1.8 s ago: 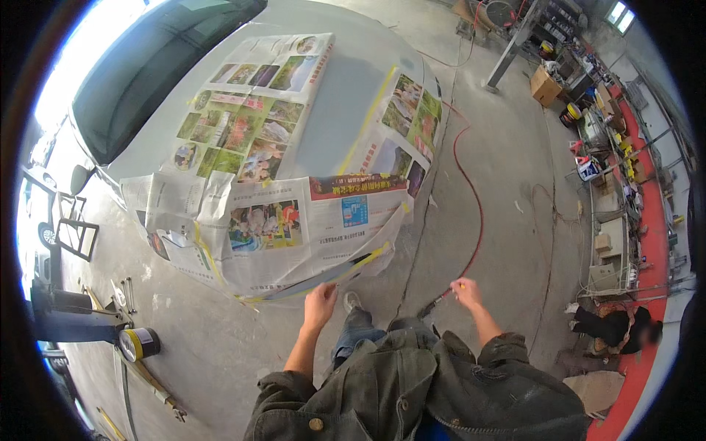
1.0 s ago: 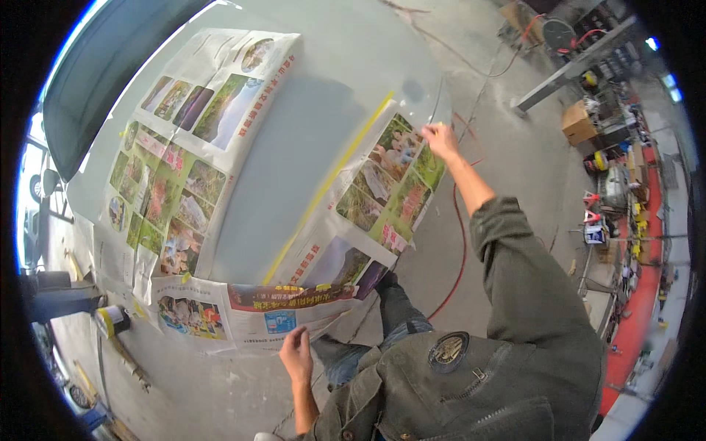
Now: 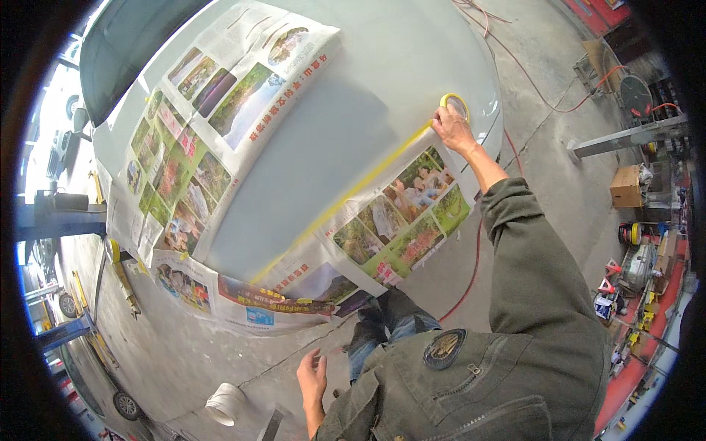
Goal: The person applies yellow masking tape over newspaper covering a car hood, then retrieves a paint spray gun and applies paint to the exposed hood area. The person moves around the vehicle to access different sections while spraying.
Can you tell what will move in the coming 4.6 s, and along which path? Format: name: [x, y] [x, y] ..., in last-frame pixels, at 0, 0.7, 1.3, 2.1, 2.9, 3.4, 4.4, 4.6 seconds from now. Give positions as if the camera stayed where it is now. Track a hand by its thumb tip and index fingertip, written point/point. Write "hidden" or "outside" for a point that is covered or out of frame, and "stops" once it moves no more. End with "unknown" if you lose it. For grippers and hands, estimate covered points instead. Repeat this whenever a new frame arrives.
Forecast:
yellow masking tape roll: [453, 109] [444, 124] [511, 207] [541, 178] [552, 146] [565, 123] [544, 65] [423, 163]
newspaper sheet with color photos and yellow taped edge: [378, 223] [381, 233] [378, 263] [401, 249] [444, 219] [469, 217] [475, 275] [427, 312]
left hand: [323, 359]/[317, 350] [323, 358]/[318, 350] [337, 291]/[328, 279] [366, 226]/[365, 226] [450, 200]/[448, 200] [451, 204]/[449, 206] [441, 270]/[436, 268] [401, 309]/[399, 307]
right hand: [435, 120]/[437, 117] [435, 141]/[450, 144] [507, 231]/[524, 240] [541, 186]/[554, 193] [551, 147]/[562, 153] [566, 123]/[577, 131] [549, 79]/[565, 78] [437, 171]/[451, 166]

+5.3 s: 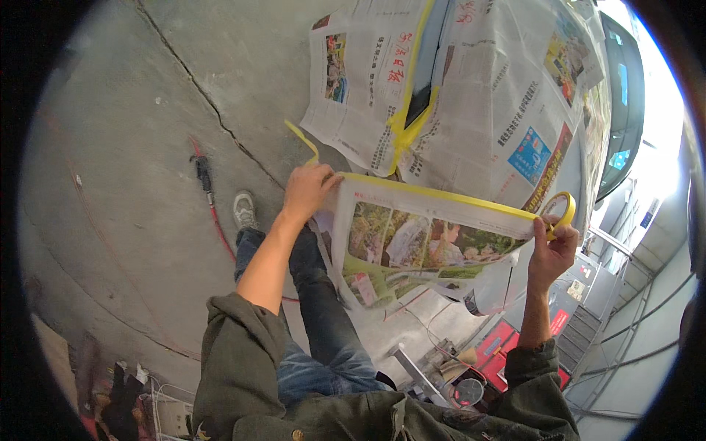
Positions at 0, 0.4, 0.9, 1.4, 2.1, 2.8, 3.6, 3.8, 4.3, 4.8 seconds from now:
yellow masking tape roll: [557, 214] [538, 194] [538, 186] [531, 184] [529, 183] [527, 187] [535, 184] stops
newspaper sheet with color photos and yellow taped edge: [419, 243] [415, 215] [410, 198] [417, 201] [418, 196] [419, 192] [407, 195] stops
left hand: [340, 178]/[330, 178] [339, 157]/[331, 159] [373, 156]/[355, 145] [405, 157]/[377, 154] [413, 160]/[370, 146] [434, 177]/[419, 158] [425, 181]/[414, 157] [419, 177]/[411, 152] [401, 166]/[397, 153] [418, 171]/[416, 154]
right hand: [539, 223]/[553, 233] [513, 203]/[526, 215] [514, 197]/[529, 207] [506, 195]/[521, 207] [499, 186]/[516, 190] [501, 183]/[535, 175] [524, 181]/[543, 172] stops

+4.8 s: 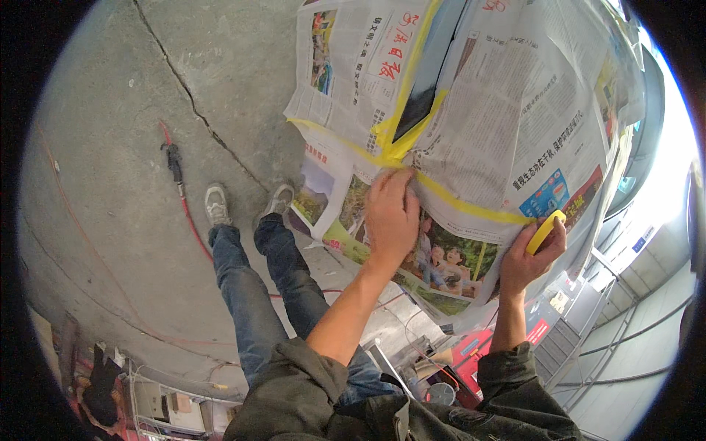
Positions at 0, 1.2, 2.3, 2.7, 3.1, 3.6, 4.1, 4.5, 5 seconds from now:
yellow masking tape roll: [546, 232] [547, 232] [521, 222] [495, 85] outside outside [307, 32] [294, 33] [317, 48]
newspaper sheet with color photos and yellow taped edge: [392, 232] [385, 231] [359, 217] stops
left hand: [407, 192]/[407, 171] [402, 187]/[413, 158] [381, 91]/[375, 65] outside outside outside [311, 19]/[316, 21] outside outside/[452, 2]
right hand: [534, 224]/[558, 219] [535, 226]/[560, 219] [522, 232]/[527, 215] [487, 79]/[484, 72] outside/[451, 9] outside [289, 27]/[316, 39] [276, 33]/[305, 37] [302, 44]/[326, 50]

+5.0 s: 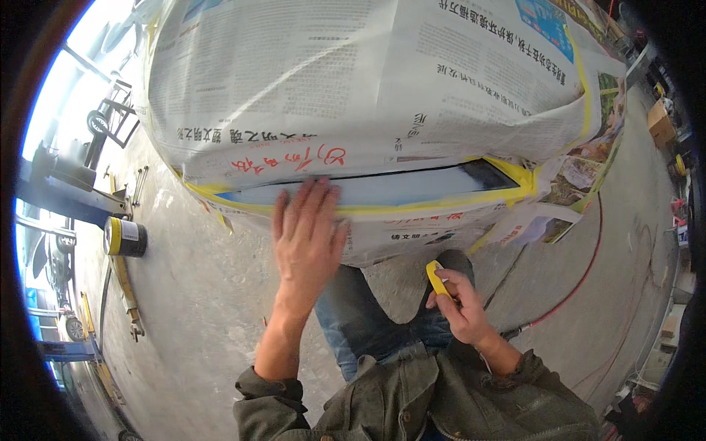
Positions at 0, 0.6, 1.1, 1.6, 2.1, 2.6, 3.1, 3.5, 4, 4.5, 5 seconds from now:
yellow masking tape roll: [439, 281] [482, 271] [517, 277] [508, 287] [500, 285] [500, 294] [497, 296] [506, 296] [503, 294] [503, 296] [516, 295]
left hand: [338, 223]/[333, 189] [473, 285]/[474, 255] [498, 287]/[497, 257] [514, 307]/[502, 253] [502, 294]/[491, 253] [492, 279]/[494, 266] [493, 280]/[496, 266] [488, 311]/[495, 290] [486, 302]/[490, 287] [488, 288]/[484, 283] [492, 281]/[494, 283]
right hand: [440, 296]/[438, 272] [476, 294]/[485, 259] [511, 300]/[527, 262] [506, 321]/[518, 283] [499, 321]/[503, 300] [493, 327]/[494, 307] [494, 330]/[496, 310] [487, 321]/[497, 300] [486, 316]/[494, 296] [496, 315]/[498, 290] [537, 273]/[525, 269]

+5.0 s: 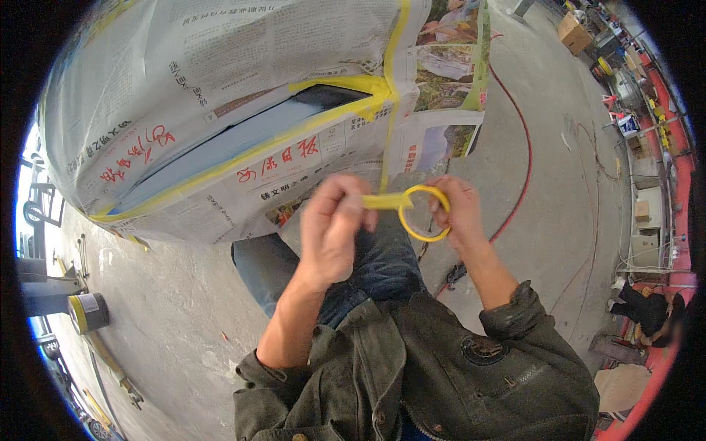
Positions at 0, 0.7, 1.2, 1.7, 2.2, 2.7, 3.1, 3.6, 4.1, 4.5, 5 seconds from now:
yellow masking tape roll: [425, 213] [357, 239] [376, 197] [375, 172] [371, 156] [364, 159] [375, 141] [395, 155] [388, 176] [390, 163] [347, 176]
short strip of yellow tape: [384, 202] [329, 184] [364, 132] [378, 82] [378, 78] stops
short strip of yellow tape: hidden hidden hidden hidden hidden hidden hidden [382, 155] [386, 116] [388, 91] [391, 81]
left hand: [356, 197]/[365, 199] [316, 192]/[320, 194] [347, 137]/[354, 141] [366, 130]/[362, 117] [367, 114]/[362, 108] [354, 114]/[354, 110] [354, 121]/[352, 117] [373, 161]/[370, 153] [368, 124]/[365, 123] [384, 112]/[373, 99] [411, 141]/[390, 101]
right hand: [439, 182]/[425, 183] [378, 65]/[397, 55] [375, 130]/[372, 136] [376, 85]/[388, 80] [371, 80]/[399, 77] [390, 69]/[402, 77] [392, 147]/[382, 151] [400, 164]/[395, 152] [401, 144]/[396, 125] [396, 94]/[399, 93] [405, 74]/[409, 67]

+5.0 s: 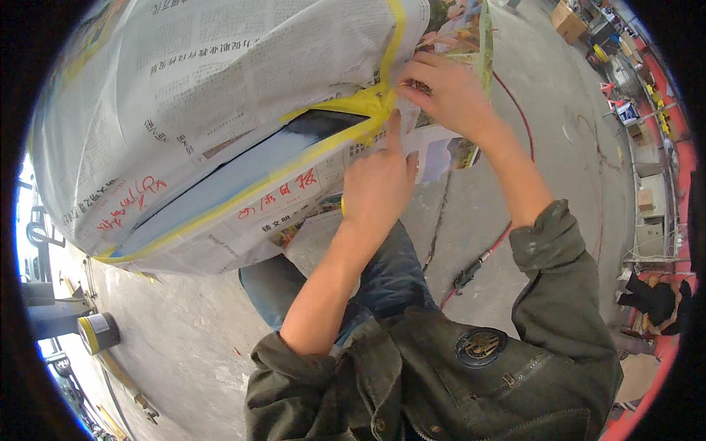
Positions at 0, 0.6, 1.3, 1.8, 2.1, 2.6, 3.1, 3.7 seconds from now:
yellow masking tape roll: [347, 203] [344, 200] [342, 201] [383, 208] [387, 216] [394, 247] [401, 255] [373, 209]
short strip of yellow tape: hidden hidden hidden hidden hidden [380, 250] [372, 224] [368, 152]
left hand: [412, 162]/[388, 120] [400, 162]/[384, 113] [396, 162]/[386, 115] [363, 163]/[352, 154] [378, 223]/[370, 206] [369, 252]/[366, 246] [353, 232]/[345, 228] [359, 163]/[350, 151]
right hand: [402, 92]/[407, 83] [387, 99]/[391, 88] [377, 90]/[400, 83] [400, 177]/[383, 186] [397, 233]/[389, 214] [392, 255]/[386, 246] [409, 226]/[394, 227] [375, 159]/[377, 147]

